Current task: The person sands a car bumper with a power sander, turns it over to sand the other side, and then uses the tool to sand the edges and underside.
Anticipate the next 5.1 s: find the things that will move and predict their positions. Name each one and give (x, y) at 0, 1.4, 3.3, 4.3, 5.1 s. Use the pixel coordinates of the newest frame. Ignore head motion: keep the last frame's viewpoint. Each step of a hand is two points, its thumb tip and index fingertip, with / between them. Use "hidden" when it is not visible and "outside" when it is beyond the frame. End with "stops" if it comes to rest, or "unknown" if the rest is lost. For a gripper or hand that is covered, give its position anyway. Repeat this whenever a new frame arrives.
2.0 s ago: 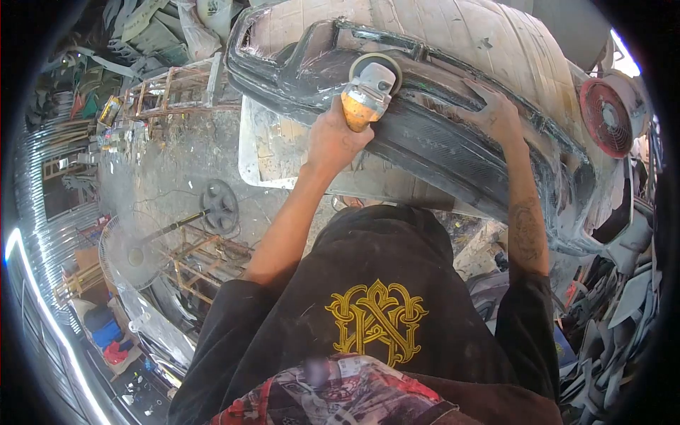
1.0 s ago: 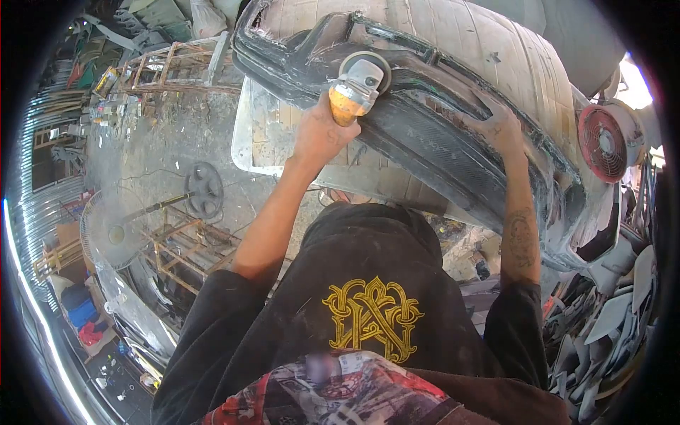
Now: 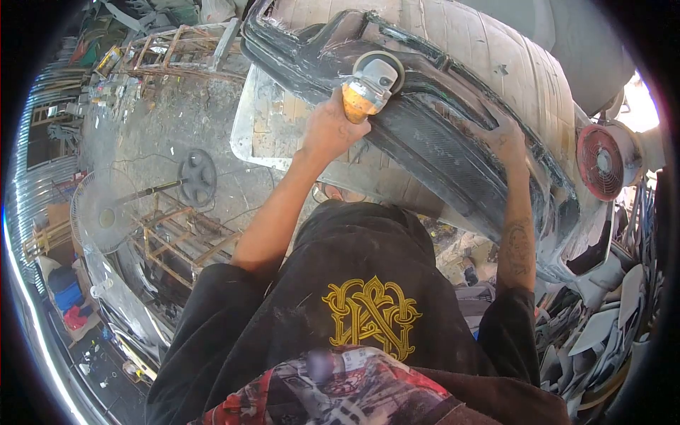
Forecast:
yellow and silver power sander: (369, 88) (348, 85) (349, 72) (349, 73) (330, 63)
left hand: (366, 122)/(346, 96) (349, 118)/(331, 93) (333, 102)/(334, 75) (336, 101)/(335, 76) (327, 96)/(321, 75)

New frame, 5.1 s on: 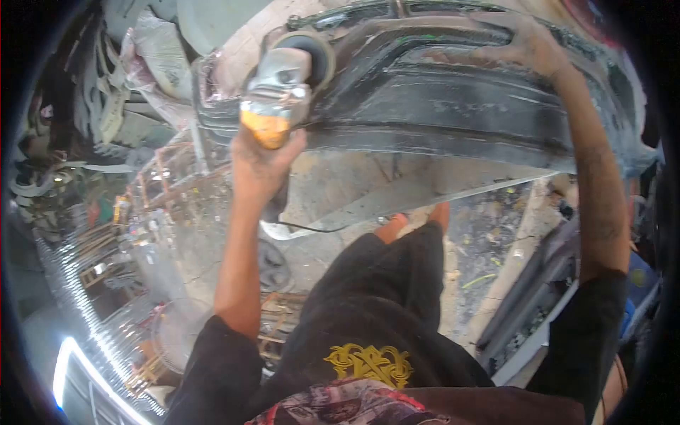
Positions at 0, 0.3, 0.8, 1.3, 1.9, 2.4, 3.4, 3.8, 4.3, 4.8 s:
yellow and silver power sander: (276, 96) (244, 124) (227, 136) (234, 139) (234, 147) (231, 161) (228, 165) (226, 166) (216, 179) (244, 159)
left hand: (303, 134)/(280, 116) (271, 155)/(252, 143) (255, 161)/(242, 156) (261, 166)/(247, 158) (265, 174)/(248, 162) (262, 187)/(243, 171) (261, 191)/(243, 178) (257, 193)/(237, 179) (247, 202)/(233, 191) (268, 192)/(250, 173)
right hand: (482, 55)/(472, 17) (488, 53)/(491, 11) unknown

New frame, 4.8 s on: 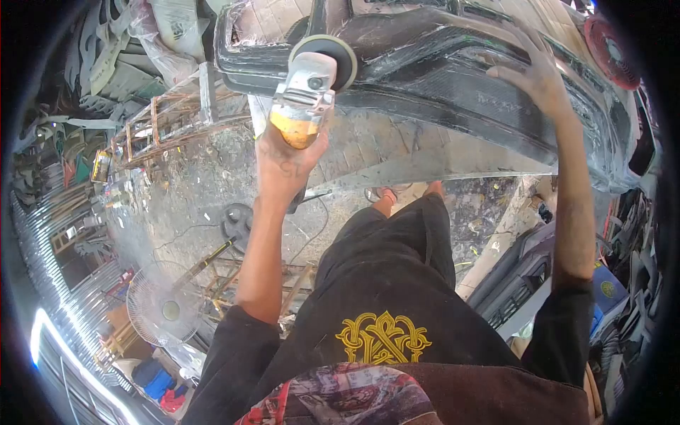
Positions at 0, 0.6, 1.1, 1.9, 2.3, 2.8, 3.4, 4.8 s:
yellow and silver power sander: (305, 98) (356, 70) (366, 66) (370, 64) (371, 63) (376, 59) (380, 58) (341, 76)
left hand: (328, 135)/(305, 114) (361, 108)/(341, 81) (367, 104)/(349, 76) (369, 98)/(354, 71) (371, 98)/(355, 69) (376, 98)/(360, 68) (379, 95)/(361, 63) (353, 113)/(330, 85)

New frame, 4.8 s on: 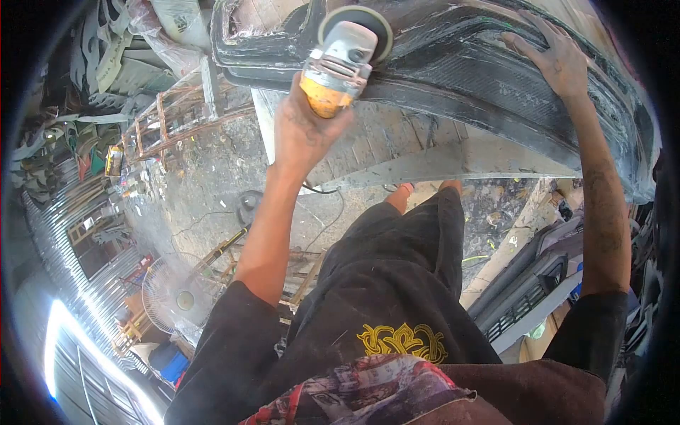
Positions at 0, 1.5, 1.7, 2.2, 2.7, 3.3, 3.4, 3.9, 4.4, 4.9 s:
yellow and silver power sander: (338, 69) (346, 71) (352, 70) (346, 64) (318, 81) (253, 133) (259, 140) (288, 121) (294, 85) (310, 72)
left hand: (353, 111)/(326, 80) (352, 111)/(327, 82) (355, 110)/(330, 80) (350, 105)/(324, 75) (330, 117)/(305, 90) (285, 143)/(281, 136) (291, 148)/(285, 141) (313, 151)/(280, 138) (291, 121)/(267, 84) (304, 109)/(288, 74)

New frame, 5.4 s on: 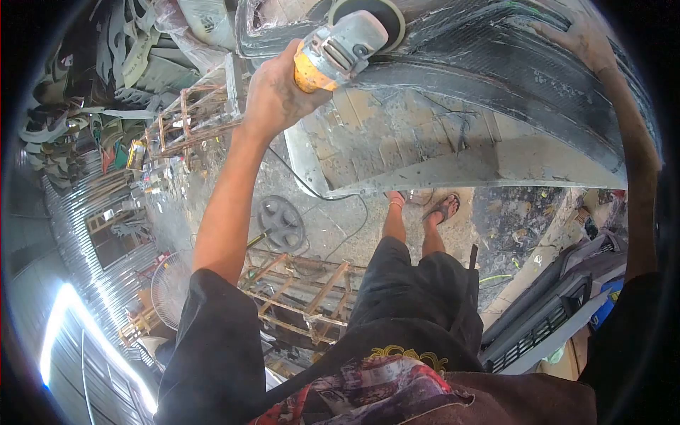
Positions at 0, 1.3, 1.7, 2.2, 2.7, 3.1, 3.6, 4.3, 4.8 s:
yellow and silver power sander: (339, 51) (348, 50) (355, 50) (361, 52) (363, 50) (363, 49) (353, 50) (347, 47) (348, 59)
left hand: (332, 90)/(319, 53) (339, 88)/(327, 50) (343, 87)/(328, 52) (342, 90)/(331, 50) (342, 87)/(333, 50) (343, 89)/(334, 47) (341, 87)/(330, 50) (347, 87)/(326, 51) (350, 96)/(328, 63)

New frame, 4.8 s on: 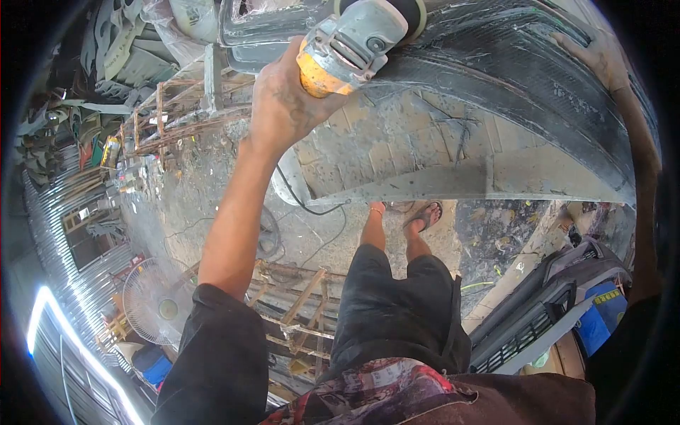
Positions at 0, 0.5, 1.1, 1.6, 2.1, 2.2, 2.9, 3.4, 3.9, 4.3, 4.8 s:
yellow and silver power sander: (351, 47) (351, 47) (344, 49) (311, 48) (328, 51) (332, 48) (327, 54) (335, 51) (339, 51) (344, 51) (347, 50)
left hand: (348, 91)/(325, 50) (352, 94)/(325, 50) (348, 96)/(322, 53) (329, 90)/(300, 60) (338, 98)/(309, 61) (338, 94)/(310, 58) (333, 98)/(302, 64) (341, 95)/(313, 59) (345, 92)/(317, 53) (349, 93)/(321, 52) (352, 94)/(324, 54)
right hand: (558, 38)/(570, 32) (558, 36)/(568, 22) stops

